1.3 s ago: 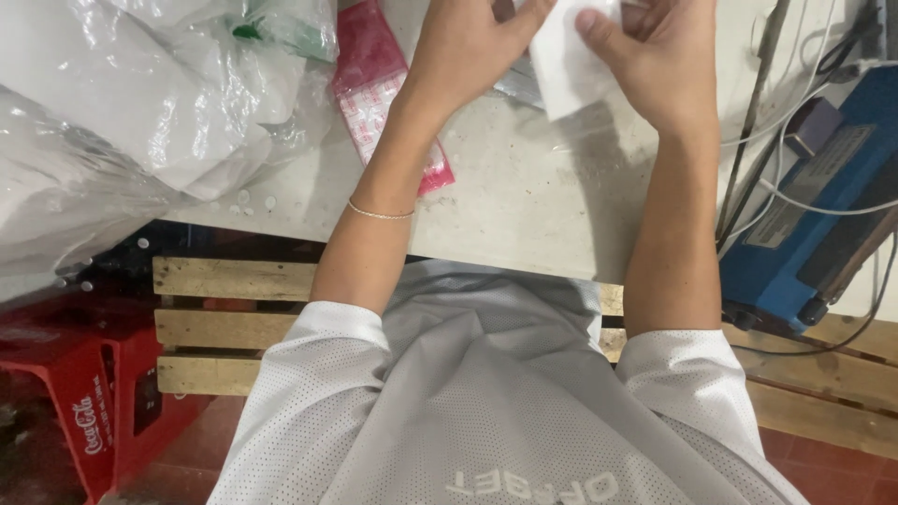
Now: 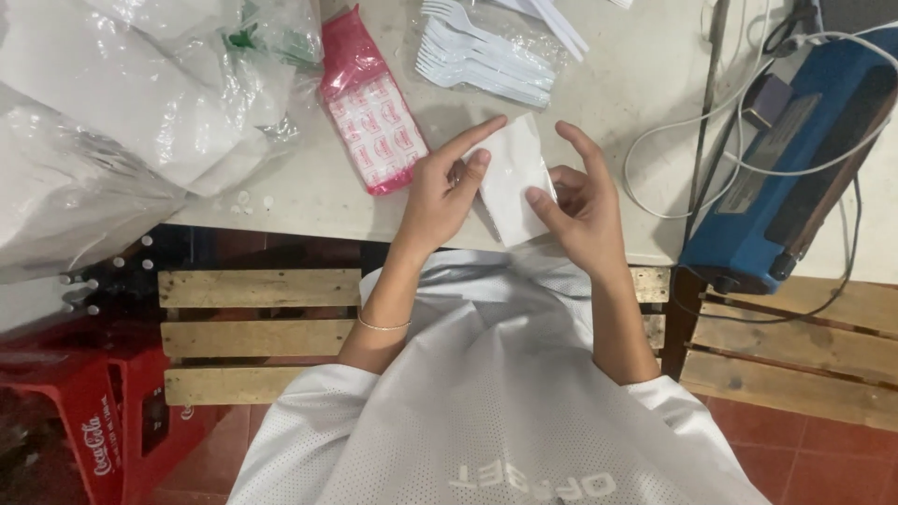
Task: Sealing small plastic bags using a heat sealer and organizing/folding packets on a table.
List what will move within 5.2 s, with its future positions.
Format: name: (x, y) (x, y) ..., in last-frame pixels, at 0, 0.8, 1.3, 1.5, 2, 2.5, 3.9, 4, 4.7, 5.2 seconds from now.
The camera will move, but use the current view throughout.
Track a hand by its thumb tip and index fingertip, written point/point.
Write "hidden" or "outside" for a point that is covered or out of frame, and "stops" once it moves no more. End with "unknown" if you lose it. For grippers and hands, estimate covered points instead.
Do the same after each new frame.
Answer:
white folded napkin with clear plastic bag: (514, 178) (513, 200) (516, 208) (517, 206) (518, 211) (510, 202) (516, 202) (517, 203) (516, 207) (522, 213)
left hand: (489, 148)/(507, 115) (495, 164)/(497, 135) (501, 186)/(504, 145) (507, 181)/(512, 162) (494, 193)/(492, 202) (504, 171)/(498, 156) (521, 187)/(509, 170) (519, 185)/(509, 177) (516, 190)/(511, 173) (528, 198)/(526, 180)
right hand: (528, 195)/(562, 126) (533, 205)/(556, 131) (536, 211)/(539, 138) (537, 208)/(540, 143) (539, 211)/(552, 153) (520, 187)/(540, 127) (547, 167)/(548, 152) (550, 164)/(551, 147) (535, 187)/(539, 170) (537, 196)/(545, 182)

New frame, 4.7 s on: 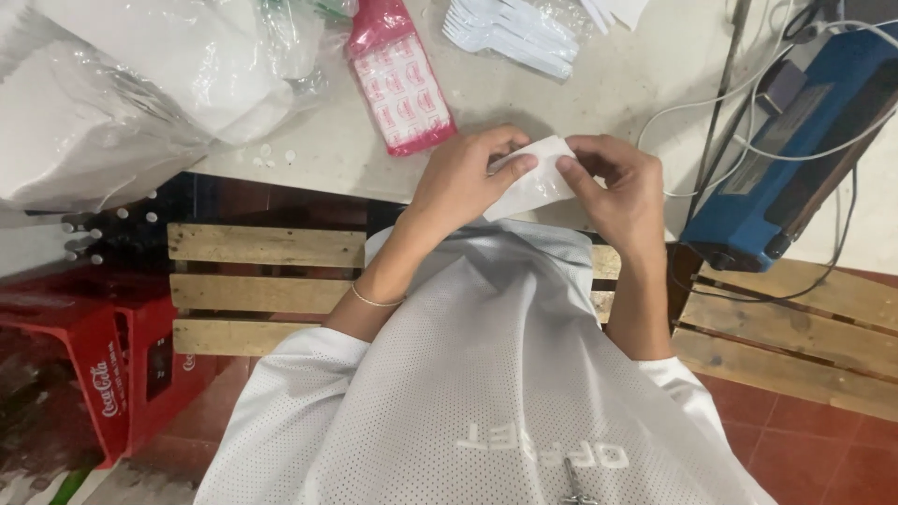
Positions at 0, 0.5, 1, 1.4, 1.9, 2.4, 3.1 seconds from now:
white folded napkin with clear plastic bag: (533, 178) (539, 184) (531, 179) (517, 190) (493, 192) stops
left hand: (536, 162)/(531, 146) (548, 170)/(545, 152) (540, 163)/(536, 148) (545, 160)/(543, 144) (523, 175)/(512, 170) (525, 159)/(516, 158) (528, 154)/(522, 152)
right hand: (553, 161)/(558, 144) (554, 169)/(563, 155) (560, 172)/(558, 157) (538, 190)/(534, 179) (549, 179)/(535, 172) (547, 183)/(536, 169) (540, 192)/(535, 169)

